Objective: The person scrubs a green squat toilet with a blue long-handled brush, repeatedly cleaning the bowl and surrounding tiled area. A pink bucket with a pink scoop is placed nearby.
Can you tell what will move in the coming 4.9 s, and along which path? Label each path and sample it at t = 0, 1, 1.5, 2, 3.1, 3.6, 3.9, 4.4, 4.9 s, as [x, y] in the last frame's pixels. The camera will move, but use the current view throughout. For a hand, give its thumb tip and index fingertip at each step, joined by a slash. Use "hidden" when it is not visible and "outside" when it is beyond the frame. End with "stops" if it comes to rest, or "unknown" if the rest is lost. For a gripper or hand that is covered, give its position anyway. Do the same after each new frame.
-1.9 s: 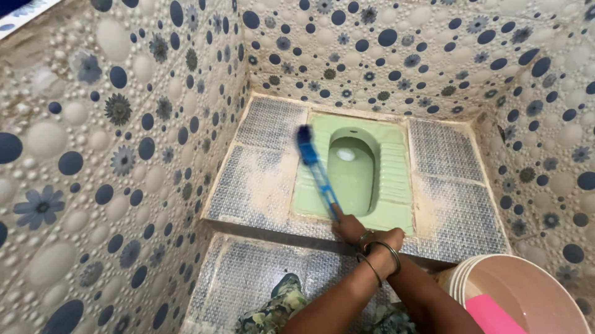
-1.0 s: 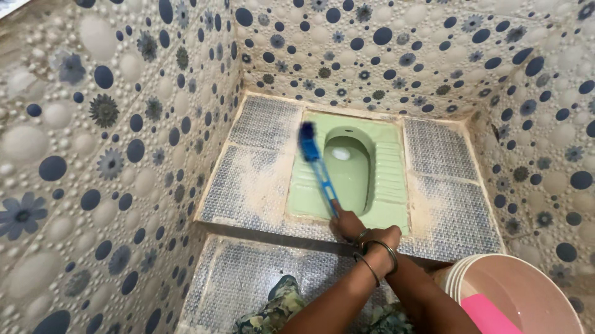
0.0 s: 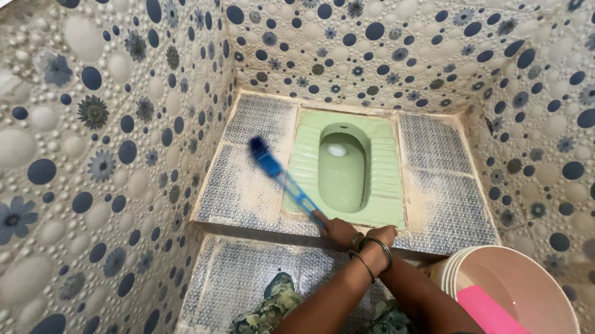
blue long-handled toilet brush: [286, 182] [324, 141] [400, 161] [384, 200] [363, 194] [380, 204] [400, 202] [385, 199] [393, 200]
left hand: [395, 231]/[389, 239] [401, 202]/[384, 199] [448, 236]/[436, 235] [417, 288]/[406, 279] [414, 301]/[403, 275] [415, 295]/[400, 265] [412, 294]/[402, 260] [409, 295]/[396, 260] [407, 292]/[395, 258]
right hand: [324, 229]/[317, 207] [334, 178]/[334, 165] [404, 199]/[406, 184] [392, 261]/[393, 242] [377, 277]/[373, 259] [384, 274]/[382, 259] [392, 286]/[383, 258] [395, 278]/[392, 248] [388, 268]/[384, 254]

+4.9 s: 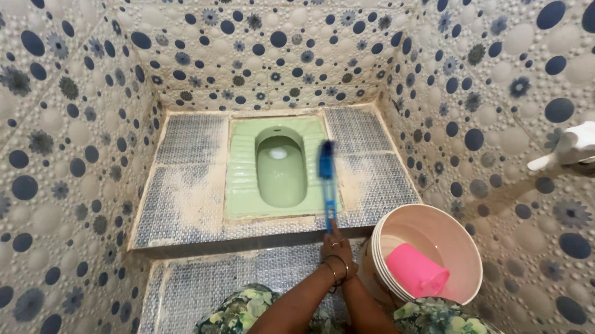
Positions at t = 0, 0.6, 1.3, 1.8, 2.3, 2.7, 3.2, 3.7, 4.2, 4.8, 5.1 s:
blue long-handled toilet brush: [329, 186] [344, 190] [353, 200] [358, 201] [325, 213] [317, 215] [320, 189] [334, 184] [328, 191] [323, 194] [315, 196]
left hand: [355, 266]/[341, 238] [346, 251]/[337, 230] [359, 276]/[360, 263] [361, 284]/[359, 276] [364, 292]/[357, 287] [360, 287]/[355, 283] [349, 250]/[339, 231] [352, 251]/[344, 238] [344, 254]/[335, 235] [325, 265]/[328, 259] [333, 267]/[334, 260]
right hand: [339, 250]/[335, 238] [336, 256]/[333, 244] [330, 270]/[328, 255] [332, 270]/[329, 254] [335, 276]/[333, 258] [334, 274]/[332, 256] [327, 233]/[328, 215] [329, 226]/[332, 207] [320, 235]/[325, 213] [307, 236]/[320, 214] [312, 243]/[320, 216]

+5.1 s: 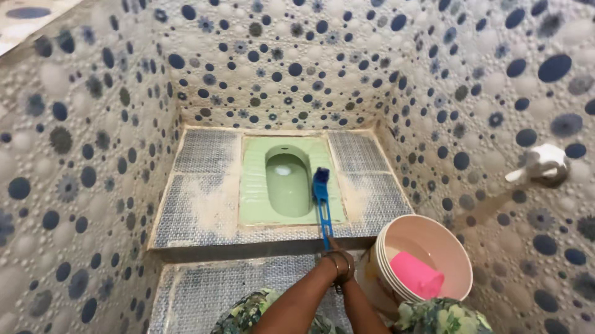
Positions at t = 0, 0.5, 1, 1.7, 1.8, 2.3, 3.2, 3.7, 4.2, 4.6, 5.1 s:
blue long-handled toilet brush: [324, 208] [347, 219] [359, 232] [326, 233] [288, 234] [288, 231] [322, 219] [309, 221] [307, 223] [300, 221] [303, 218]
left hand: [338, 275]/[340, 269] [358, 292]/[358, 291] [363, 293]/[356, 290] [327, 298]/[314, 285] [321, 296]/[306, 287] [317, 285]/[302, 276] [331, 279]/[319, 258] [326, 277]/[314, 256] [332, 257]/[316, 257] [334, 252]/[322, 253] [337, 248]/[320, 246]
right hand: [320, 252]/[328, 227] [331, 259]/[338, 236] [356, 275]/[356, 268] [298, 297]/[302, 292] [295, 299]/[298, 294] [294, 289]/[297, 287] [311, 271]/[319, 256] [304, 274]/[308, 256] [314, 264]/[316, 247] [313, 259]/[312, 242] [316, 251]/[315, 243]

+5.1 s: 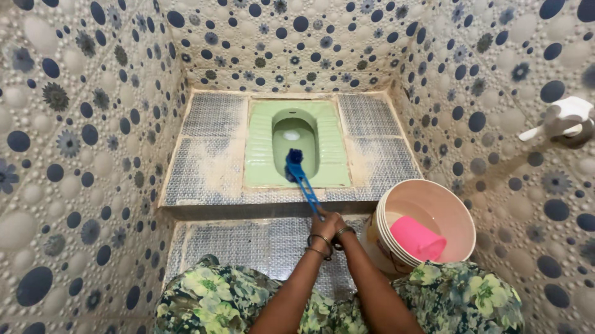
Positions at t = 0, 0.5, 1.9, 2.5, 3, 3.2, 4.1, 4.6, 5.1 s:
blue long-handled toilet brush: [304, 184] [314, 189] [345, 175] [341, 178] [321, 181] [315, 187] [285, 188] [280, 177] [266, 179]
left hand: [336, 213]/[320, 212] [339, 220]/[327, 219] [352, 217]/[350, 218] [354, 228]/[346, 221] [345, 229]/[333, 227] [339, 230]/[326, 228] [320, 235]/[298, 235] [310, 220]/[292, 212] [305, 216]/[289, 214]
right hand: [316, 216]/[315, 209] [318, 228]/[319, 208] [337, 221]/[341, 200] [338, 228]/[345, 205] [330, 231]/[331, 211] [324, 237]/[323, 217] [302, 241]/[301, 226] [294, 228]/[293, 216] [290, 225]/[290, 216]

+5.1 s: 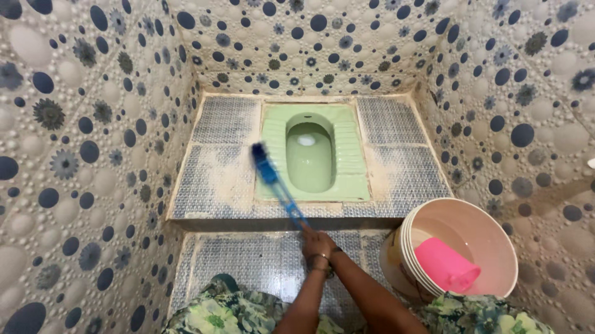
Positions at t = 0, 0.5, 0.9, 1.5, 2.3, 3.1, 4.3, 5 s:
blue long-handled toilet brush: [280, 187] [281, 186] [288, 182] [277, 190] [277, 188] [298, 181] [319, 211] [380, 224]
left hand: [321, 229]/[304, 225] [316, 227]/[301, 228] [319, 232]/[302, 231] [317, 229]/[302, 233] [315, 224]/[303, 226] [316, 225]/[313, 229] [365, 265]/[338, 262] [388, 275]/[377, 272]
right hand: [305, 237]/[305, 227] [305, 238]/[305, 232] [304, 240]/[305, 236] [305, 240]/[306, 239] [305, 234]/[306, 238] [306, 230]/[307, 234] [343, 251]/[335, 241] [365, 271]/[363, 258]

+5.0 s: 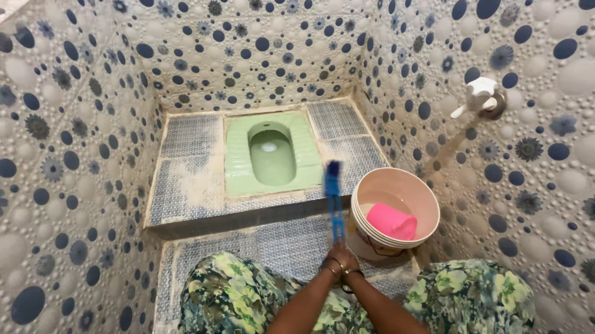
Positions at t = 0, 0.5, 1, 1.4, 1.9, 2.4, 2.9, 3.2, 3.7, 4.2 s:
blue long-handled toilet brush: [335, 202] [340, 191] [325, 177] [347, 185] [314, 206] [319, 221] [305, 214] [259, 216] [295, 198] [329, 194]
left hand: [344, 240]/[337, 241] [345, 228]/[338, 224] [338, 214]/[330, 220] [332, 223]/[331, 223] [313, 257]/[310, 260] [315, 270]/[312, 268] [303, 258]/[297, 255] [297, 247]/[284, 244] [321, 232]/[310, 233] [320, 229]/[317, 239]
right hand: [329, 246]/[327, 236] [324, 238]/[326, 223] [321, 227]/[323, 211] [312, 226]/[321, 213] [286, 254]/[290, 241] [284, 278]/[296, 256] [276, 274]/[280, 260] [284, 278]/[286, 260] [295, 254]/[302, 230] unknown

